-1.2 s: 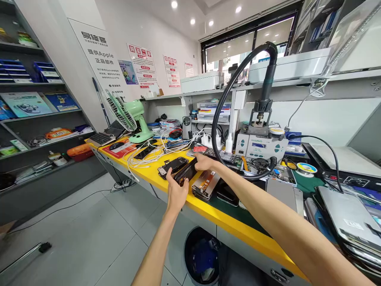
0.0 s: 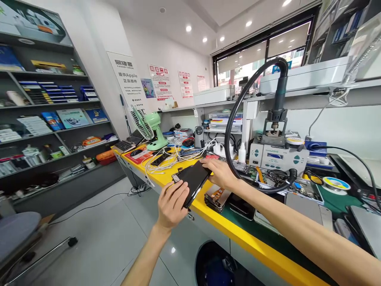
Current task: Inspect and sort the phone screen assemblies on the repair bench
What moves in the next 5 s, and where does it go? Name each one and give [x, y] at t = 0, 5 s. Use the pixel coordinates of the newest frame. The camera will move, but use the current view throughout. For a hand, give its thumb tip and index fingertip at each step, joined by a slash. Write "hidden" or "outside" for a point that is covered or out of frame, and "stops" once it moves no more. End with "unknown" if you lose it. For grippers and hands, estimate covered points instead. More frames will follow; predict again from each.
small stack of black screen assemblies: [178, 176] [185, 173]
left hand: [182, 196]/[191, 190] [184, 184]/[180, 170]
right hand: [204, 173]/[201, 168] [191, 164]/[193, 162]

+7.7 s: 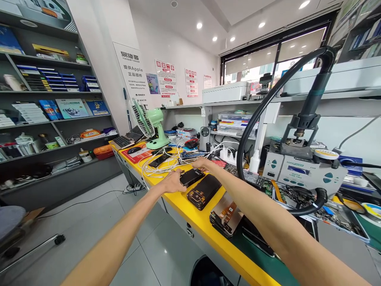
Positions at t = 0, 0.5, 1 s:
right hand: [191, 165]/[194, 164] [193, 167]/[195, 167] [181, 162]/[185, 160]

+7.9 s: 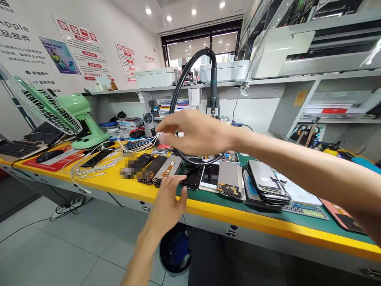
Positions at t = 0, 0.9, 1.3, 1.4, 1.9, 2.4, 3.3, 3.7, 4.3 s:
bunch of gray-backed screen assemblies: [229, 178] [229, 178] [229, 178] [229, 178] [229, 178] [229, 178] [231, 177] [230, 177] [232, 193]
left hand: [183, 184]/[184, 175] [202, 181]/[202, 174] [221, 191]/[220, 178] [234, 200]/[232, 184] [238, 200]/[240, 189] [245, 201]/[239, 184] [237, 195]/[235, 190] [232, 195]/[231, 194] [229, 216]/[234, 198]
right hand: [164, 138]/[159, 140] [342, 219]/[327, 212] [317, 228]/[310, 232] [308, 227]/[303, 233] [313, 212]/[299, 213] [316, 216]/[308, 221] [277, 224]/[266, 219] [255, 200]/[247, 199] [237, 196]/[234, 201]

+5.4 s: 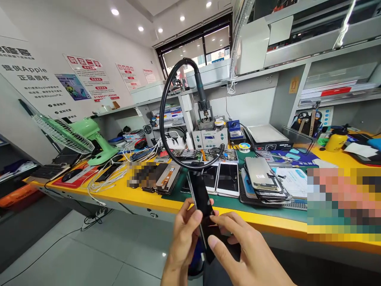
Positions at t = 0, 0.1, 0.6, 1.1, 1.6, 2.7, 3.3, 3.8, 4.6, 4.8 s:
bunch of gray-backed screen assemblies: [202, 213] [201, 214] [203, 218] [200, 224] [200, 220] [210, 212] [213, 231] [212, 229] [208, 231] [209, 228]
left hand: [200, 210]/[203, 201] [196, 214]/[202, 201] [197, 224]/[202, 201] [193, 219]/[204, 207] [186, 217]/[201, 207] [218, 218]/[203, 206] [204, 228]/[206, 233] [200, 225]/[199, 229] [194, 227]/[192, 230] [195, 228]/[194, 233]
right hand: [211, 240]/[210, 218] [209, 243]/[209, 217] [206, 244]/[207, 218] [213, 235]/[206, 221] [218, 231]/[209, 218] [216, 241]/[207, 219] [224, 249]/[213, 239] [224, 240]/[215, 234] [223, 244]/[212, 238] [222, 242]/[212, 229]

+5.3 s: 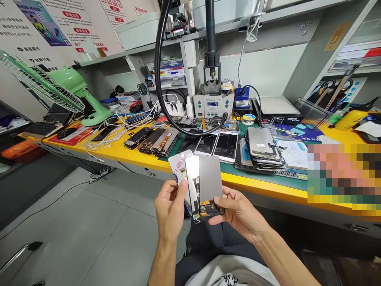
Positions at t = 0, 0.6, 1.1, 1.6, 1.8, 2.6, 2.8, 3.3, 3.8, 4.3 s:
bunch of gray-backed screen assemblies: [200, 186] [195, 182] [196, 186] [199, 185] [199, 187] [198, 192] [199, 191] [187, 188] [188, 207] [199, 182]
left hand: [186, 181]/[183, 190] [172, 182]/[171, 185] [181, 184]/[180, 187] [182, 183]/[179, 188] [185, 184]/[182, 189] [189, 183]/[192, 191] [190, 183]/[190, 182] [184, 189]/[195, 185] [165, 201]/[197, 195] [192, 190]/[185, 177]
right hand: [212, 198]/[206, 188] [213, 191]/[208, 180] [207, 194]/[202, 185] [218, 185]/[209, 177] [215, 186]/[203, 182] [205, 188]/[196, 185] [203, 190]/[196, 187] [189, 216]/[186, 198] [206, 235]/[188, 222] [206, 205]/[197, 204]

